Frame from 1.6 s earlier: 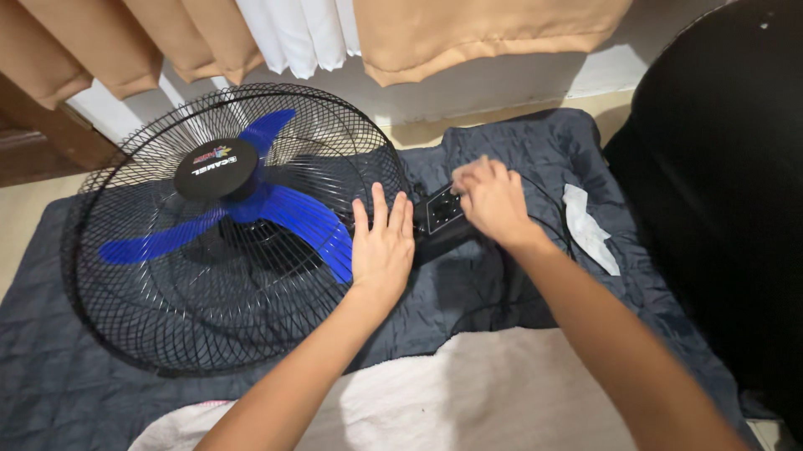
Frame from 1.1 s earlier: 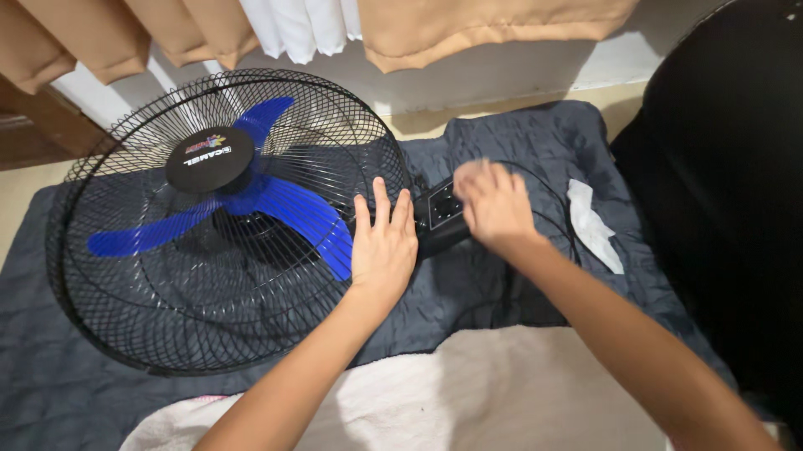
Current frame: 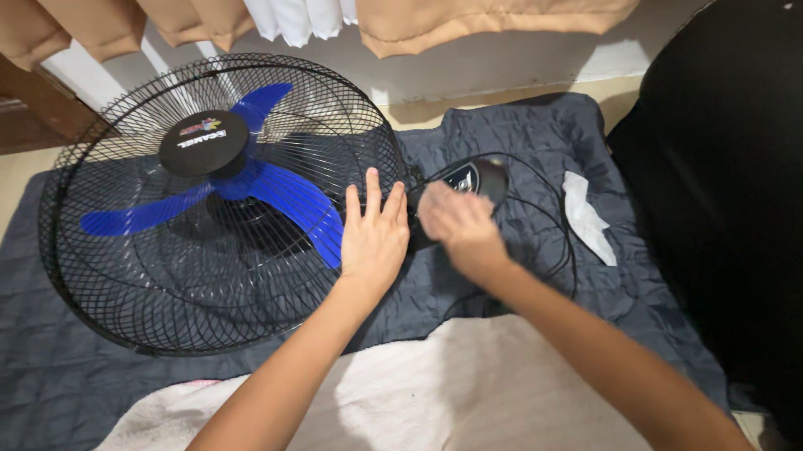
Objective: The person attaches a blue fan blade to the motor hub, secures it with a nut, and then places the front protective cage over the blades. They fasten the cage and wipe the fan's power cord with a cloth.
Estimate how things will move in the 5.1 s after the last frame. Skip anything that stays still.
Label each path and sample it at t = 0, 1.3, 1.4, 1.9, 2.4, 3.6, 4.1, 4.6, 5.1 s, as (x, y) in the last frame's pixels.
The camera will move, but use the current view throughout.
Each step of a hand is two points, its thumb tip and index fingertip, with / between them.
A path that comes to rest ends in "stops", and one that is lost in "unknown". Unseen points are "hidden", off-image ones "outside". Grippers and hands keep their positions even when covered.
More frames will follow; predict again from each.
pinkish-brown cloth: (434, 205) (466, 182) (466, 183) (441, 207) (465, 191) (457, 173) (478, 146) (502, 154) (501, 175)
left hand: (398, 223)/(399, 189) (377, 248)/(376, 200) (376, 247)/(375, 200) (378, 248)/(377, 200) (380, 239)/(378, 193) (381, 239)/(380, 202) stops
right hand: (443, 233)/(432, 212) (431, 226)/(431, 212) (432, 222)/(430, 204) (415, 243)/(410, 227) (416, 217)/(414, 200) (410, 206)/(406, 190) (457, 166)/(464, 158) (479, 186)/(484, 158) (481, 217)/(486, 187)

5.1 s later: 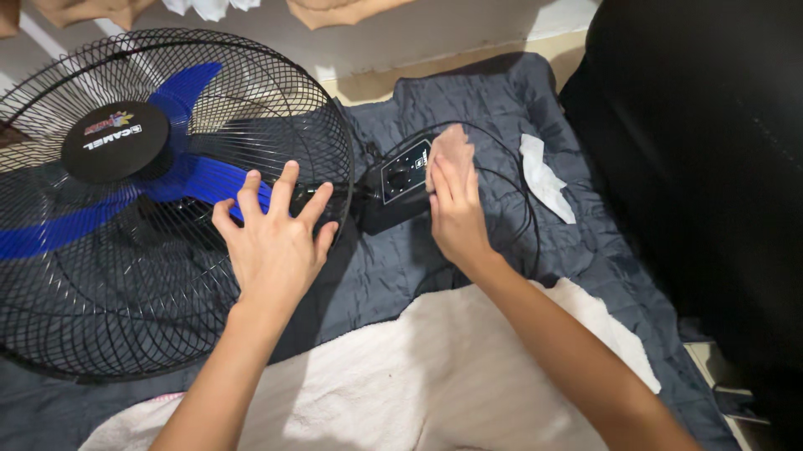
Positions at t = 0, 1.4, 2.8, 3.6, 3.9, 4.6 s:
pinkish-brown cloth: (450, 150) (490, 221) (440, 193) (486, 151) (535, 167) (498, 172)
black power cord: (528, 203) (476, 187) (414, 123) (440, 105) (405, 111) (424, 106)
left hand: (330, 228)/(324, 189) (372, 229)/(366, 184) (397, 120)/(400, 123) (409, 108)/(410, 134) (289, 109)/(299, 130) (370, 106)/(370, 97)
right hand: (435, 196)/(436, 164) (476, 203)/(483, 193) (434, 156)/(433, 117) (483, 123)/(484, 77) (527, 145)/(531, 108) (496, 145)/(496, 108)

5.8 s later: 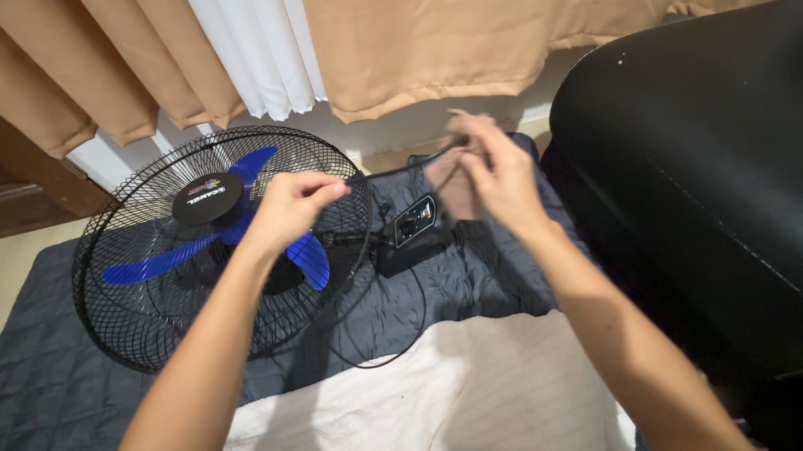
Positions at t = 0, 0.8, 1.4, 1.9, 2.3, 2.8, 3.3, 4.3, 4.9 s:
pinkish-brown cloth: (454, 179) (499, 162) (409, 215) (454, 231) (447, 166) (414, 210) (471, 239) (453, 211) (470, 193)
black power cord: (391, 172) (371, 161) (375, 178) (383, 190) (365, 189) (374, 182) (358, 196) (386, 176) (398, 90)
left hand: (342, 192)/(344, 186) (262, 181)/(265, 182) (364, 183)/(366, 184) (288, 185)/(296, 186) (323, 174)/(324, 170) (352, 188)/(353, 187) (270, 177)/(280, 187) (346, 196)/(348, 199) (309, 186)/(313, 192)
right hand: (463, 159)/(459, 126) (508, 132)/(505, 112) (389, 185)/(388, 161) (440, 204)/(437, 187) (450, 144)/(447, 118) (392, 187)/(387, 169) (441, 199)/(434, 181) (431, 173)/(429, 141) (478, 158)/(482, 126)

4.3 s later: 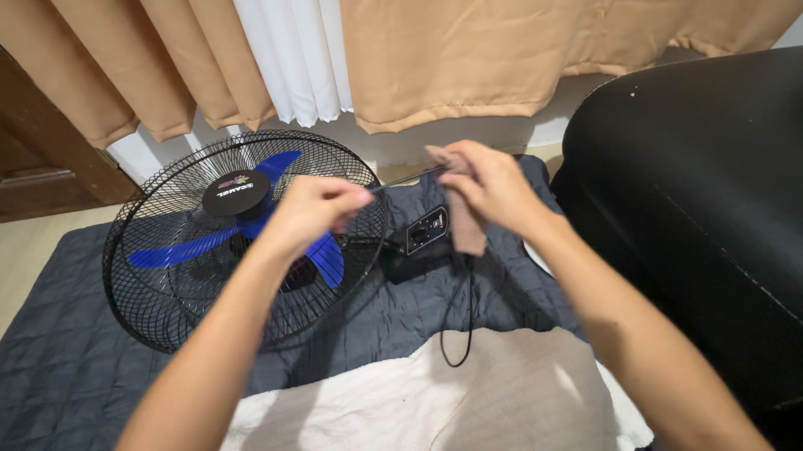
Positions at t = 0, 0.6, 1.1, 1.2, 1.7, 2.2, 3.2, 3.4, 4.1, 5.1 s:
pinkish-brown cloth: (465, 215) (481, 201) (451, 200) (427, 227) (483, 216) (441, 206) (472, 206) (421, 231) (494, 220) (449, 218)
black power cord: (404, 179) (420, 101) (402, 185) (410, 183) (393, 171) (401, 177) (393, 183) (390, 196) (389, 183) (390, 184)
left hand: (365, 196)/(366, 199) (330, 185)/(333, 191) (378, 188)/(378, 189) (400, 183)/(402, 185) (302, 182)/(308, 187) (370, 179)/(373, 179) (314, 193)/(318, 196) (377, 195)/(378, 195) (282, 193)/(287, 200) (339, 195)/(344, 191)
right hand: (446, 179)/(447, 149) (490, 169)/(495, 139) (449, 175)/(441, 137) (416, 194)/(406, 156) (471, 179)/(471, 154) (444, 178)/(434, 140) (470, 181)/(468, 148) (417, 204)/(411, 166) (489, 193)/(490, 175) (445, 189)/(440, 172)

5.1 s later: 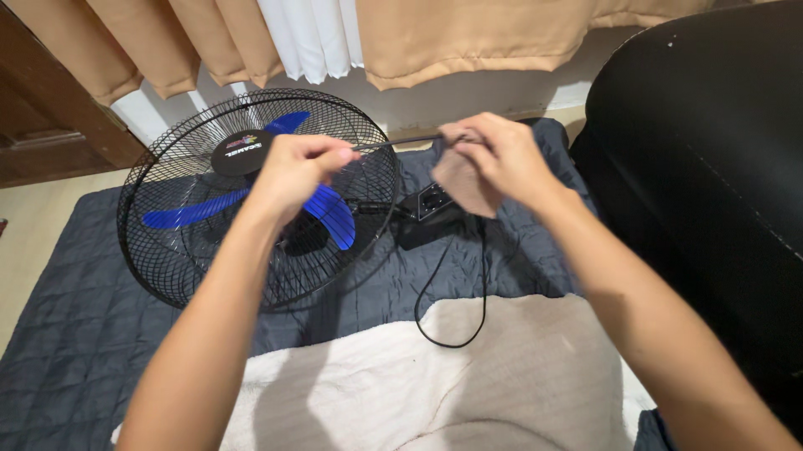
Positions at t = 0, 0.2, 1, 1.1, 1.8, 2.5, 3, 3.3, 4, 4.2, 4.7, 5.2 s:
pinkish-brown cloth: (464, 179) (493, 180) (418, 182) (418, 177) (482, 181) (503, 139) (408, 188) (417, 191) (426, 185) (420, 198) (426, 198) (427, 198)
black power cord: (401, 142) (403, 139) (423, 293) (423, 292) (390, 145) (394, 113) (427, 290) (431, 295) (426, 289) (426, 289) (419, 292) (415, 292)
left hand: (347, 154)/(353, 150) (318, 150)/(325, 149) (393, 145)/(395, 149) (391, 146)/(394, 147) (322, 173)/(326, 165) (308, 151)/(309, 146) (385, 146)/(386, 158) (389, 168)/(390, 181) (374, 162)/(374, 147) (385, 154)/(385, 144) (376, 159)/(376, 146) (368, 158)/(366, 144)
right hand: (460, 148)/(456, 129) (488, 146)/(489, 125) (406, 157)/(412, 127) (406, 159)/(409, 130) (474, 149)/(477, 128) (520, 100)/(521, 79) (402, 167)/(399, 127) (404, 167)/(398, 142) (421, 155)/(410, 134) (406, 160)/(402, 138) (415, 165)/(411, 147) (416, 161)/(413, 144)

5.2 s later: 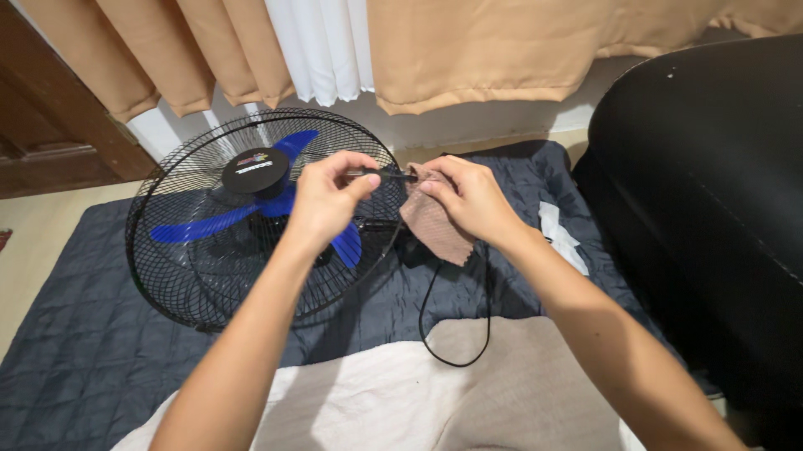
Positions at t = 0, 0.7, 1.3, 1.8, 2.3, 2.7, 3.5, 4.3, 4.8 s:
pinkish-brown cloth: (434, 220) (413, 241) (412, 240) (408, 249) (413, 238) (420, 244) (433, 242) (431, 253) (421, 253)
black power cord: (422, 313) (420, 325) (422, 327) (420, 330) stops
left hand: (377, 181)/(376, 168) (371, 194)/(370, 172) (386, 201)/(388, 191) (402, 207)/(396, 193) (395, 203)/(389, 190) (399, 205)/(395, 190) (400, 209)/(400, 192) (399, 205)/(394, 186) (397, 204)/(391, 186)
right hand: (424, 185)/(421, 169) (412, 200)/(406, 184) (406, 188)/(399, 178) (410, 195)/(407, 181) (415, 199)/(411, 181) (420, 201)/(412, 186) (431, 198)/(419, 181) (425, 214)/(413, 201) (421, 213)/(421, 200)

